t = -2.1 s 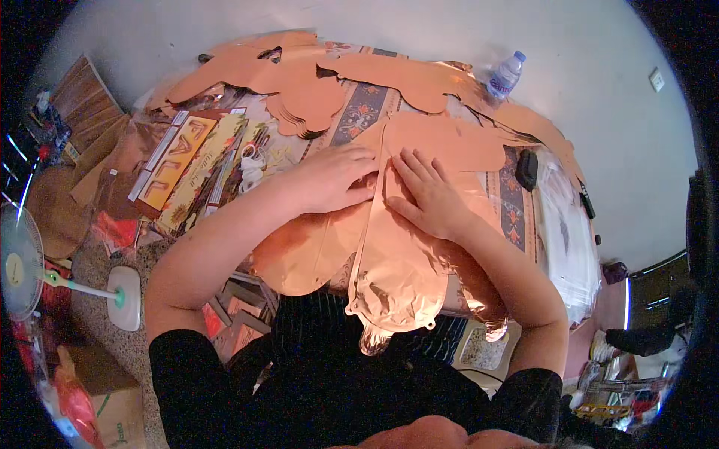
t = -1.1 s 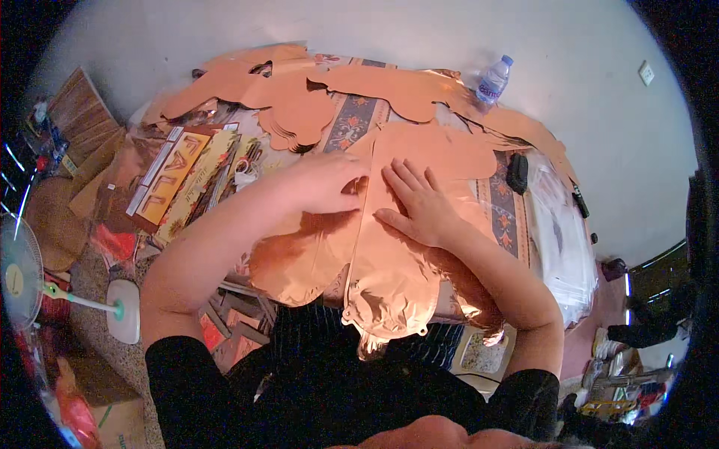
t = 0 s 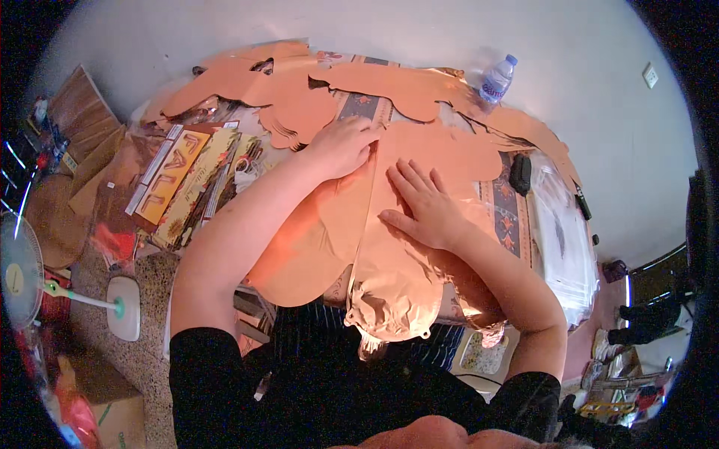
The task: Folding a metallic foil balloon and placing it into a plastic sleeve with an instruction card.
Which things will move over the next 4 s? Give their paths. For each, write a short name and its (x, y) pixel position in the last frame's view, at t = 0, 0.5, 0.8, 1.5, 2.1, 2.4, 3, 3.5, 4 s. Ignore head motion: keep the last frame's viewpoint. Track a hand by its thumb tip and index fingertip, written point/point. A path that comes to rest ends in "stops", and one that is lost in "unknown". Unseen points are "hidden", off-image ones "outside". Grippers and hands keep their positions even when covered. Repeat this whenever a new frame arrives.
rose gold foil balloon: (376, 230) (375, 232) (375, 229) (374, 229) (383, 228) (379, 230) (380, 231) (393, 228) (406, 233)
left hand: (367, 147)/(375, 135) (366, 148)/(374, 140) (365, 149)/(376, 139) (386, 164)/(384, 153) (387, 164)/(385, 152) (385, 165)/(386, 151) (379, 160)/(379, 151) (419, 172)/(420, 168) (421, 176)/(422, 168)

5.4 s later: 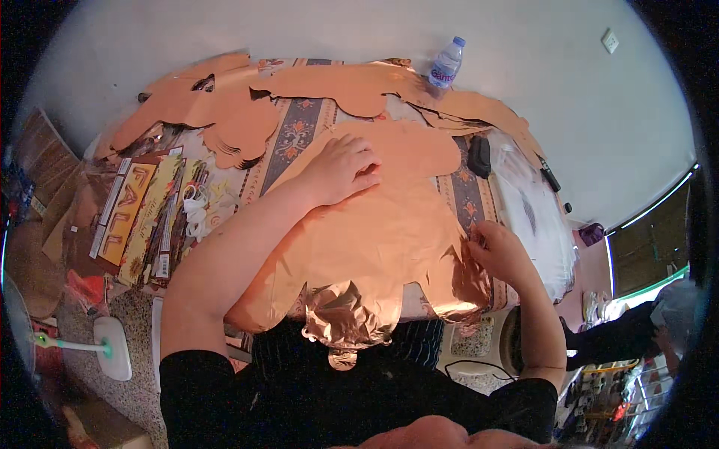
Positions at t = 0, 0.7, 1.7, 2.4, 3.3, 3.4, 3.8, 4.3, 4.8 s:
rose gold foil balloon: (367, 232) (367, 233) (333, 228) (342, 236) stops
right hand: (468, 244)/(478, 239) (469, 240)/(474, 242) (357, 276)/(345, 259) (365, 194)/(371, 145) (371, 177)/(376, 143) (369, 180)/(375, 143) (386, 178)/(400, 147) (396, 177)/(397, 141) (385, 239)/(374, 194)

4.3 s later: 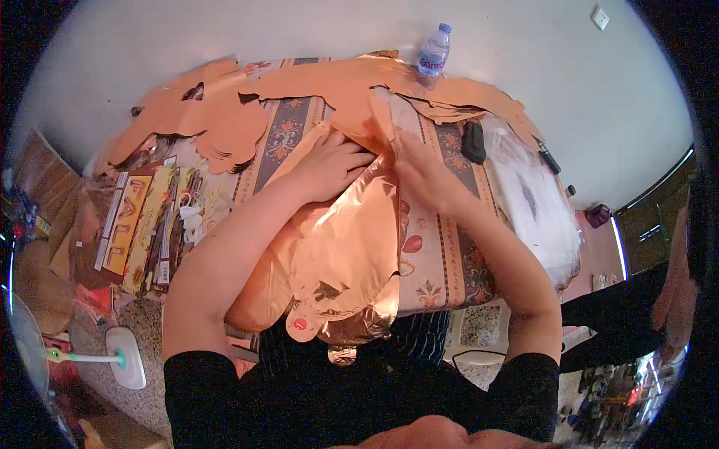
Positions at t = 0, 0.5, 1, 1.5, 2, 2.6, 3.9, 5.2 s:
rose gold foil balloon: (337, 231) (334, 233) (335, 235) (336, 232) (326, 228) (335, 231) (333, 233) (307, 235)
left hand: (363, 171)/(369, 158) (361, 172)/(367, 159) (363, 172)/(368, 158) (364, 171)/(367, 158) (324, 123)/(324, 116) (381, 141)/(381, 134) (387, 138)/(391, 130) (231, 303)/(218, 297)
right hand: (385, 169)/(384, 134) (378, 232)/(365, 188) (372, 231)/(376, 175) (366, 236)/(375, 177) (362, 236)/(371, 177) (359, 239)/(369, 179) (375, 225)/(363, 185) unknown

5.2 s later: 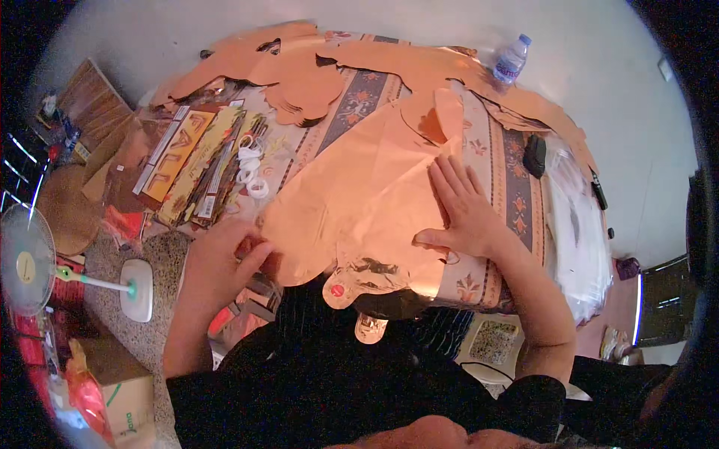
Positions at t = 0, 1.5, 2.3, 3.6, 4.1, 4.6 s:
rose gold foil balloon: (365, 202) (391, 191) (391, 188) (382, 185) (386, 193) (400, 197)
left hand: (270, 251)/(258, 243) (411, 284)/(416, 264) (422, 281)/(438, 262) (409, 284)/(420, 248) (343, 251)/(339, 222) (358, 270)/(360, 256)

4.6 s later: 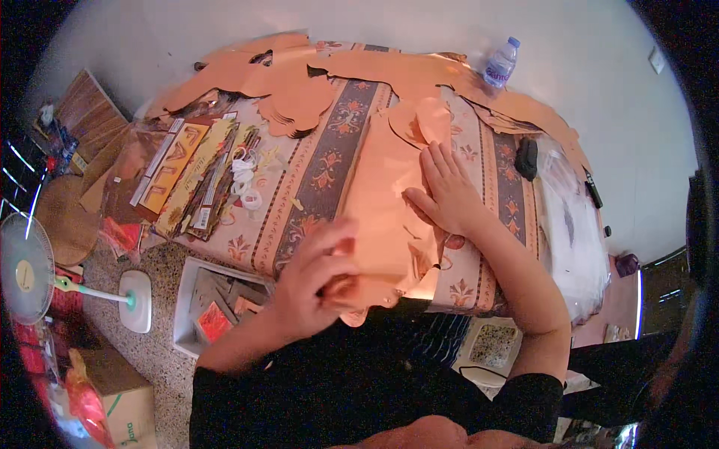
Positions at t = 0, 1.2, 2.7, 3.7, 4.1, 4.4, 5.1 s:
left hand: (351, 277)/(353, 263) (348, 234)/(365, 197) (343, 297)/(371, 274) (385, 169)/(383, 133) (385, 165)/(384, 134) (378, 135)/(381, 119) (397, 160)/(401, 150)

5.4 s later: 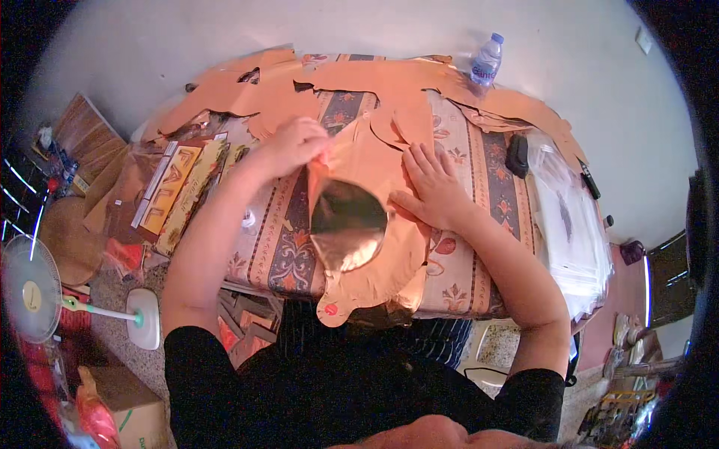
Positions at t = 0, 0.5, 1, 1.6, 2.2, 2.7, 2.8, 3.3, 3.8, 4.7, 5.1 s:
rose gold foil balloon: (376, 213) (376, 207) (378, 206) (378, 209) (350, 217) (353, 216) (359, 213) (383, 211) (389, 216) (386, 222) (387, 222)
left hand: (329, 152)/(321, 156) (344, 152)/(348, 143) (350, 148)/(356, 135) (352, 150)/(359, 135) (272, 230)/(286, 185) (268, 237)/(264, 178) (287, 236)/(289, 177) (412, 300)/(439, 259) (365, 207)/(367, 166) (365, 228)/(374, 172) (333, 299)/(352, 242)

